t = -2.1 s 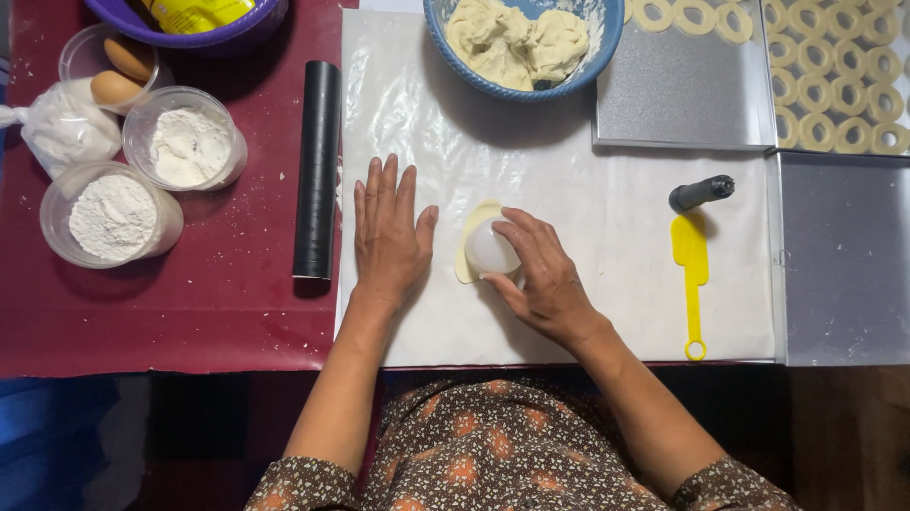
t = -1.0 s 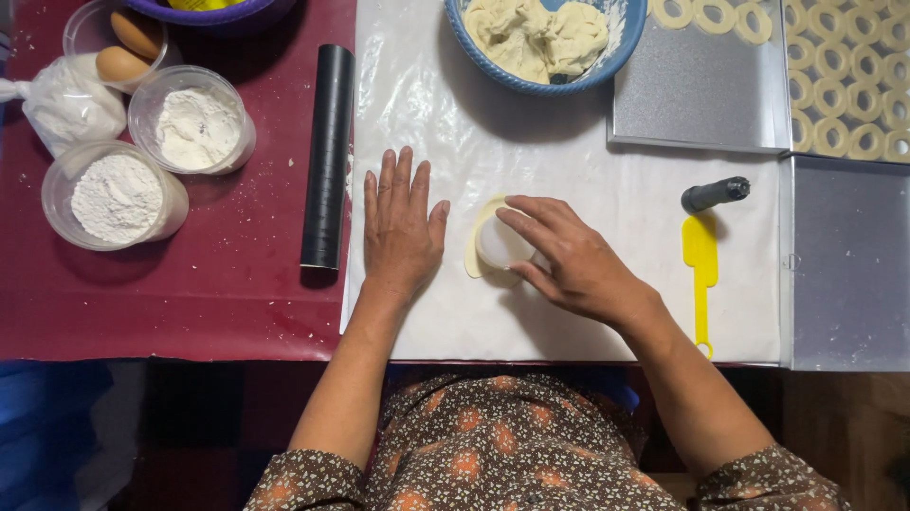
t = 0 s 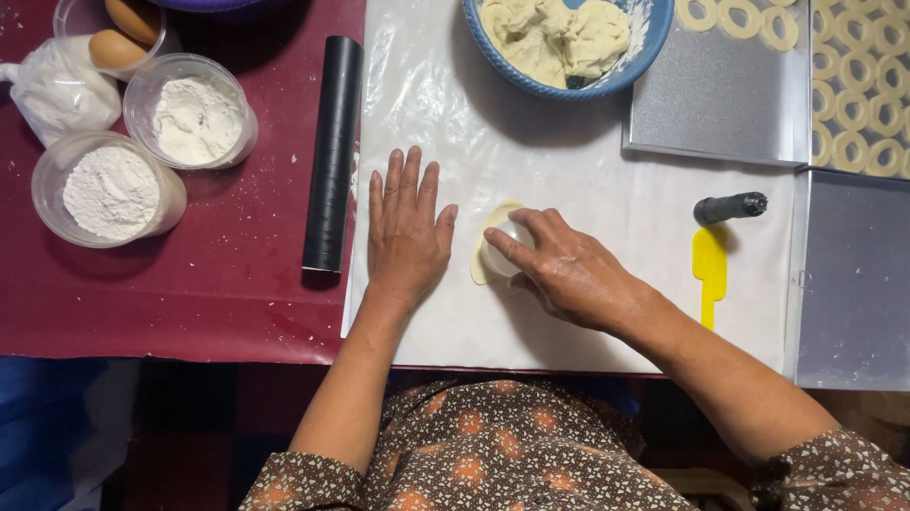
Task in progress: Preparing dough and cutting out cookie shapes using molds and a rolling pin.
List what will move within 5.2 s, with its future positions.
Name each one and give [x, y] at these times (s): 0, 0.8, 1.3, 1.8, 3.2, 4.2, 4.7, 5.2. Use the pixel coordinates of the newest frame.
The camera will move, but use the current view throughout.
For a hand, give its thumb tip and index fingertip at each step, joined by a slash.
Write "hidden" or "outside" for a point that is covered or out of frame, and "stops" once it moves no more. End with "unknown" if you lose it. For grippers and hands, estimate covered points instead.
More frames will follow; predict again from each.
translucent white plastic cup: [506, 248] [506, 248] [507, 250] [510, 249] [510, 253] [507, 249] [564, 251] [651, 256]
right hand: [517, 283]/[488, 232] [501, 280]/[504, 220] [537, 273]/[484, 245] [528, 281]/[486, 240] [543, 269]/[485, 238] [495, 278]/[524, 226] [545, 275]/[581, 221] [632, 276]/[673, 229]

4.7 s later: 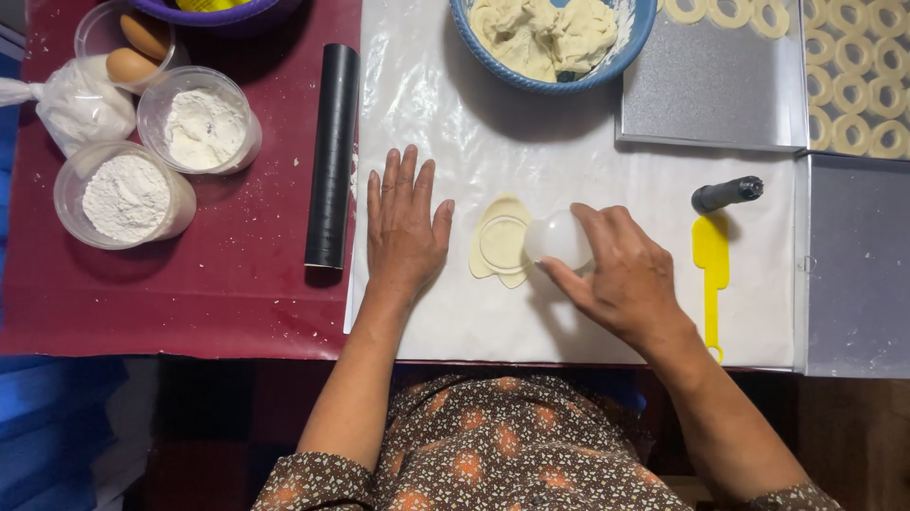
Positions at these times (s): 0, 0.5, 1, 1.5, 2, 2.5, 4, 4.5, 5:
translucent white plastic cup: [557, 240] [646, 244] [669, 239] stops
small black cylindrical cutter: [727, 193] [727, 193] [727, 193] [733, 189] [571, 230] [521, 237] [511, 239] stops
right hand: [542, 266]/[575, 212] [631, 266]/[670, 216] [658, 249]/[712, 213] [729, 191]/[756, 175] [577, 240]/[585, 204] [525, 254]/[523, 219] [530, 259]/[505, 219] [529, 259]/[506, 229] [514, 256]/[515, 225]

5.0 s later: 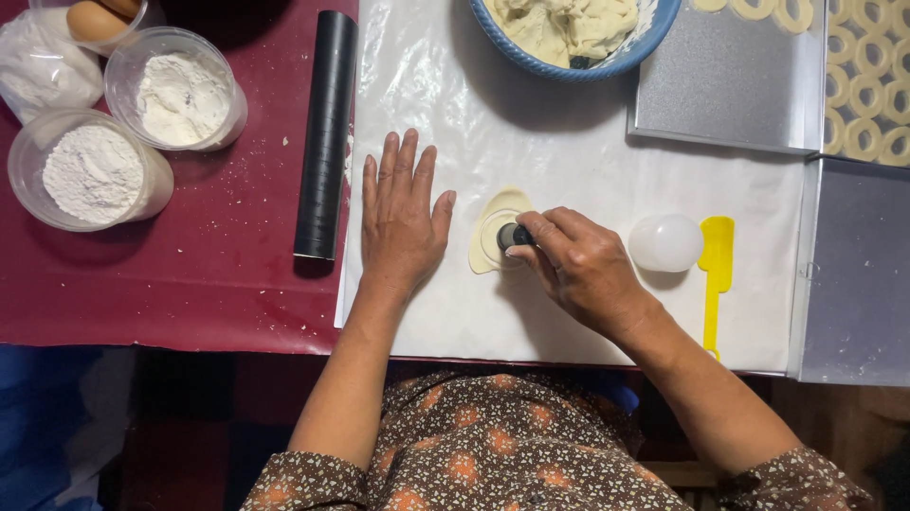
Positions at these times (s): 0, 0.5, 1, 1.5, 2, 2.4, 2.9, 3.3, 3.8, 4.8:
small black cylindrical cutter: [516, 237] [511, 240] [511, 239] [508, 241] [552, 233] [625, 251] [657, 236] stops
dough trimmings: [479, 258] [479, 258] [479, 258] [479, 258] [479, 258] [479, 258] [479, 258] [514, 208] [493, 274] [507, 285]
left hand: [450, 195]/[430, 148] [450, 194]/[431, 149] [450, 193]/[430, 147] [448, 193]/[428, 147] [448, 192]/[429, 149] [451, 197]/[435, 152] [496, 201]/[493, 198] [503, 212]/[507, 203] [471, 271]/[474, 260] [494, 308]/[500, 279]
right hand: [516, 252]/[519, 220] [526, 255]/[508, 228] [526, 256]/[507, 224] [527, 251]/[506, 227] [566, 254]/[541, 227] [634, 265]/[632, 230] [592, 238]/[585, 213] [529, 211]/[529, 196] [498, 316]/[492, 298] [522, 283]/[529, 277]

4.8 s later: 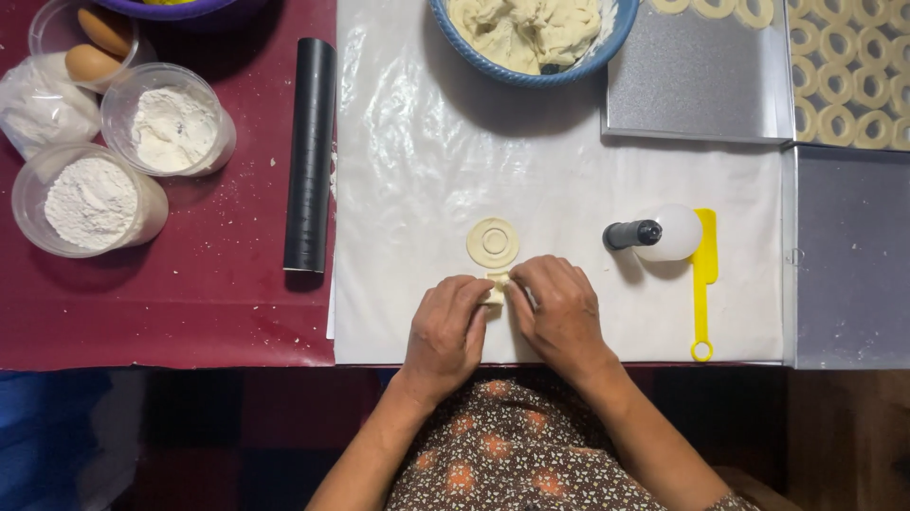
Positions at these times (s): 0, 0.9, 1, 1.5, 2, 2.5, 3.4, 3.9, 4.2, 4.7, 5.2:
yellow plastic spatula: [704, 261] [704, 261] [704, 261] [704, 261] [704, 261] [704, 261] [706, 261] [733, 266] [763, 296] [589, 291] [534, 330]
dough trimmings: [496, 288] [416, 248] [416, 248] [427, 251] [413, 254] hidden hidden hidden hidden [385, 225] [385, 225]
small dough disc: [495, 241] [491, 241] [490, 240] [491, 239] [466, 256] hidden hidden hidden hidden hidden hidden
left hand: [482, 310]/[485, 281] [419, 261]/[430, 228] [418, 260]/[429, 228] [420, 259]/[429, 232] [408, 259]/[420, 235] [409, 240]/[422, 237] [389, 242]/[410, 205] [414, 230]/[418, 208] [419, 231]/[415, 206] [457, 266]/[452, 239] [499, 301]/[505, 299]
right hand: [509, 285]/[515, 278] [498, 247]/[498, 240] [499, 247]/[498, 238] [497, 243]/[501, 239] [479, 261]/[481, 254] [492, 272]/[488, 255] [684, 291]/[706, 273] [729, 296]/[737, 292] [776, 326]/[771, 318] [600, 318]/[609, 287] [547, 365]/[539, 341]

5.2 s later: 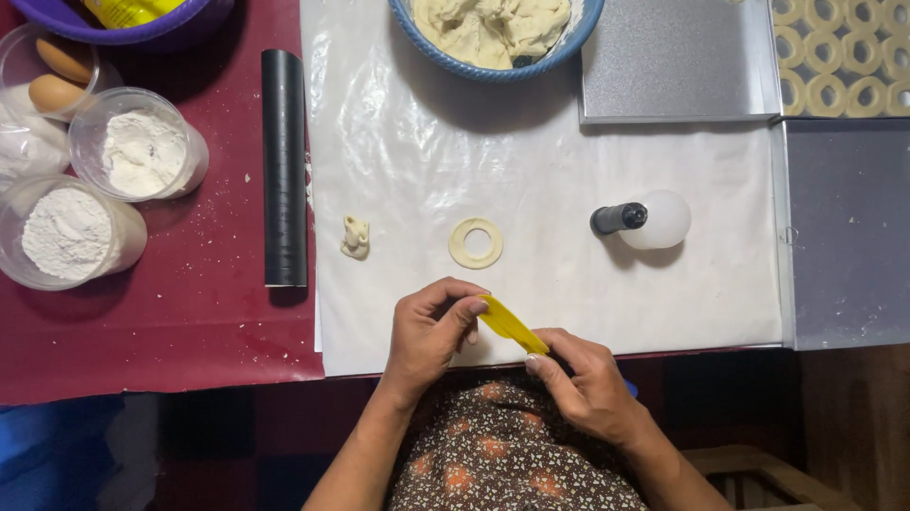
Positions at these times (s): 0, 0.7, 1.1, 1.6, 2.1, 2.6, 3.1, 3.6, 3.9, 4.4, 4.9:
yellow plastic spatula: [518, 329] [528, 313] [568, 287] [547, 257] [529, 260] [507, 300] [528, 284] [503, 304] [496, 305] [499, 308] [470, 291]
left hand: [480, 302]/[487, 300] [464, 296]/[475, 289] [482, 305]/[491, 312] [495, 321]/[502, 292] [492, 327]/[500, 300] [485, 332]/[490, 318] [482, 334]/[487, 321] [482, 339]/[489, 322] [479, 340]/[485, 328] [477, 340]/[483, 331] [478, 344]/[480, 335]
right hand: [532, 363]/[523, 339] [549, 345]/[535, 340] [568, 325]/[554, 317] [560, 291]/[565, 238] [545, 295]/[551, 242] [529, 337]/[533, 283] [548, 319]/[555, 269] [531, 336]/[526, 286] [524, 332]/[514, 286] [529, 347]/[509, 299] [500, 322]/[480, 290]

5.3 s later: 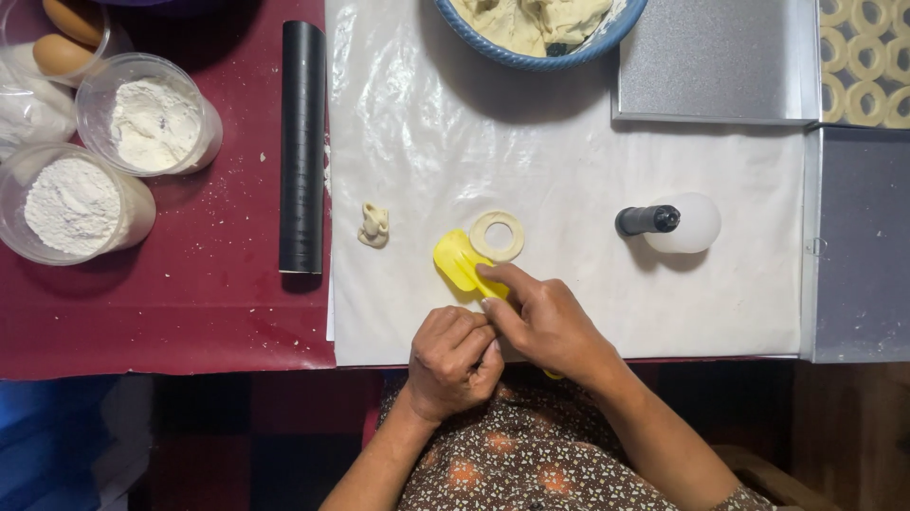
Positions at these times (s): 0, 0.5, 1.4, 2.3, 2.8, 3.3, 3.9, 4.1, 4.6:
yellow plastic spatula: [471, 271] [563, 271] [550, 229] [562, 235] [546, 260] [544, 290] [529, 268] [526, 271] [514, 270]
left hand: [493, 340]/[493, 330] [492, 335]/[499, 323] [502, 333]/[509, 309] [498, 334]/[504, 313] stops
right hand: [492, 303]/[480, 268] [578, 310]/[570, 274] [569, 266]/[551, 230] [588, 276]/[563, 237] [578, 297]/[553, 256] [594, 342]/[563, 291] [563, 334]/[550, 279] [556, 331]/[547, 279] [542, 325]/[534, 282]

